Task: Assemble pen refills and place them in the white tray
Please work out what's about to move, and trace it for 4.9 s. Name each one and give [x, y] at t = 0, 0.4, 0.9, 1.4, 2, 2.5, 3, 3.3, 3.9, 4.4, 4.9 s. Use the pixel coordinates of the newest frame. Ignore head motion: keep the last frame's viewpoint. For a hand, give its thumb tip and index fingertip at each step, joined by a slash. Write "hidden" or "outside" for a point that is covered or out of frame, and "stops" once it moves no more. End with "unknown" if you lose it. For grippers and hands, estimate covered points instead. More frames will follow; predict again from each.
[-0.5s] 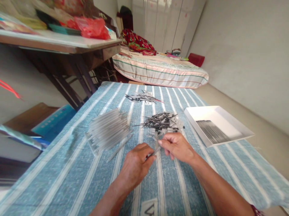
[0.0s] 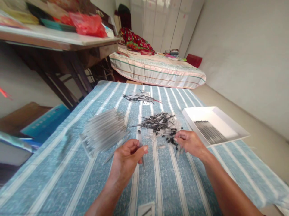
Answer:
clear pen with black end: [141, 147] [140, 147] [134, 144] [139, 148] [140, 148] [141, 146] [200, 128] [212, 127] [212, 128] hidden hidden
clear pen cap: hidden [171, 144] [159, 149] [153, 161] [152, 160] hidden hidden hidden hidden hidden hidden
left hand: [147, 147]/[143, 151] [145, 144]/[143, 146] [141, 141]/[139, 143] [142, 143]/[139, 144] [142, 143]/[141, 145] [147, 144]/[145, 146] [145, 142]/[142, 140] [146, 143]/[142, 142] [146, 143]/[143, 141] [117, 137]/[117, 136] [123, 147]/[122, 150]
right hand: [176, 139]/[176, 141] [173, 147]/[171, 148] [162, 152]/[163, 157] [156, 164]/[156, 168] [153, 161]/[152, 164] [152, 155]/[151, 162] [198, 130]/[197, 133] [215, 130]/[215, 133] [214, 132]/[217, 135] [214, 131]/[216, 135] [182, 143]/[182, 149]

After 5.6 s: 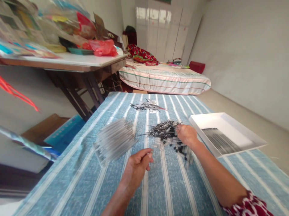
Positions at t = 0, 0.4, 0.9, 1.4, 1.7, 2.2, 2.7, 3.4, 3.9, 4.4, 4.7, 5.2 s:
clear pen barrel: [149, 155] [149, 156] [152, 157] [154, 159] [155, 159] [155, 154] [154, 154] [151, 151] [150, 152] [150, 152] [151, 153] [152, 157]
black pen refill: hidden [175, 129] [169, 146] [164, 152] [158, 157] hidden hidden hidden hidden hidden hidden hidden
small black end plug: hidden hidden hidden hidden hidden hidden hidden hidden hidden hidden [163, 142] [161, 152]
left hand: [151, 154]/[153, 150] [153, 156]/[155, 152] [156, 157]/[158, 152] [159, 160]/[162, 155] [160, 159]/[163, 162] [155, 157]/[159, 151] [156, 155]/[159, 152] [154, 154]/[156, 148] [153, 154]/[154, 146] [153, 156]/[156, 148] [154, 156]/[156, 148] [157, 159]/[160, 150]
right hand: [177, 131]/[178, 132] [176, 132]/[178, 132] [176, 144]/[177, 146] [174, 146]/[174, 152] [163, 158]/[162, 159] [182, 131]/[183, 133] [177, 133]/[177, 133] [176, 135]/[175, 138] [165, 160]/[162, 157] [166, 143]/[168, 146] [164, 143]/[165, 142] [163, 152]/[161, 155]

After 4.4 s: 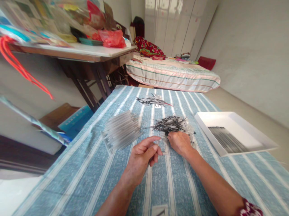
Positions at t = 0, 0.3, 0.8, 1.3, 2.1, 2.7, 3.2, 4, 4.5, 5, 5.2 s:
clear pen barrel: [156, 143] [157, 144] [158, 148] [161, 149] [161, 151] [161, 153] [162, 157] [162, 159] [163, 159] [165, 160] [166, 160]
small black end plug: hidden [167, 135] [166, 144] [167, 145] [168, 148] [167, 151] [168, 154] [168, 156] [169, 156] hidden hidden
left hand: [159, 146]/[161, 140] [159, 147]/[161, 140] [162, 150]/[165, 143] [164, 153]/[166, 148] [164, 155]/[167, 150] [165, 156]/[167, 154] [167, 161]/[169, 162] [168, 162]/[170, 164] [168, 162]/[170, 163] [170, 163]/[171, 164] [171, 165]/[172, 165]
right hand: [170, 137]/[172, 140] [168, 136]/[169, 136] [168, 144]/[166, 146] [170, 147]/[167, 150] [171, 148]/[168, 152] [171, 151]/[169, 156] [171, 156]/[170, 160] [169, 157]/[178, 165] [169, 158]/[172, 160] [171, 157]/[175, 164] [172, 155]/[178, 166]

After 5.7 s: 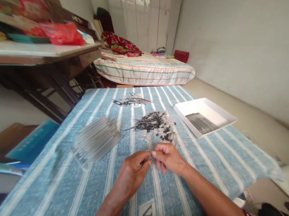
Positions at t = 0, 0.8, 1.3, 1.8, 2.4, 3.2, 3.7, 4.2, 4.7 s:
clear pen barrel: [148, 158] [150, 157] [137, 153] [138, 154] [136, 156] [135, 155] [133, 155] [137, 155] [138, 156]
clear pen cap: hidden hidden hidden [170, 130] [173, 129] [167, 154] [153, 170] [151, 168] [150, 165]
left hand: [150, 161]/[153, 161] [151, 162]/[148, 168] [142, 149]/[139, 151] [142, 149]/[140, 152] [140, 151]/[138, 155] [137, 149]/[137, 153] [134, 149]/[133, 150] [136, 149]/[135, 151] [136, 149]/[135, 151]
right hand: [152, 152]/[157, 159] [157, 147]/[160, 156] [178, 132]/[175, 131] [171, 130]/[169, 132] [175, 131]/[173, 129] [168, 155]/[173, 157] [154, 175]/[160, 175] [152, 173]/[159, 174] [152, 170]/[155, 174]

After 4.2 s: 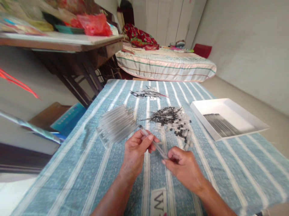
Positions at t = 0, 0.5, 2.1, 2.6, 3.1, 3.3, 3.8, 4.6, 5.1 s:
clear pen barrel: [153, 142] [154, 143] [222, 119] [225, 122] hidden hidden hidden hidden hidden
clear pen barrel: hidden hidden hidden hidden hidden hidden [136, 129] [147, 133] [148, 139]
black pen refill: hidden hidden hidden hidden hidden hidden hidden [160, 127] [157, 139]
right hand: [165, 161]/[172, 164] [166, 159]/[168, 163] [227, 123]/[226, 123] [226, 125]/[228, 128] [209, 124]/[208, 127] [189, 130]/[188, 135] [172, 128]/[172, 130] [164, 129]/[163, 132] [156, 156]/[149, 158]

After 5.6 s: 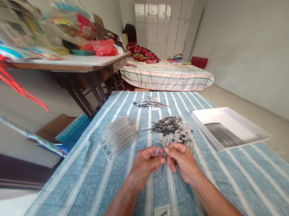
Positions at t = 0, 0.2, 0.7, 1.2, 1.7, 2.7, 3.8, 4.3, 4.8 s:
clear pen barrel: [157, 152] [159, 152] [160, 154] [159, 154] [159, 150] [161, 152] [163, 155] [166, 161] [167, 159]
black pen refill: [164, 155] [171, 148] [167, 148] hidden hidden hidden hidden hidden hidden
small black end plug: hidden hidden hidden [174, 138] [174, 139] [170, 146] [167, 153] [169, 154] [170, 155]
left hand: [165, 158]/[164, 154] [164, 154]/[166, 154] [167, 156]/[170, 161] [164, 154]/[169, 151] [161, 152]/[164, 145] [164, 155]/[166, 147] [169, 158]/[168, 157] [171, 166]/[173, 168] [170, 165]/[171, 166]
right hand: [166, 147]/[170, 156] [177, 136]/[178, 143] [172, 139]/[173, 145] [180, 141]/[179, 143] [176, 142]/[175, 144] [172, 144]/[170, 148] [170, 152]/[168, 157] [170, 157]/[181, 167] [170, 157]/[175, 162]

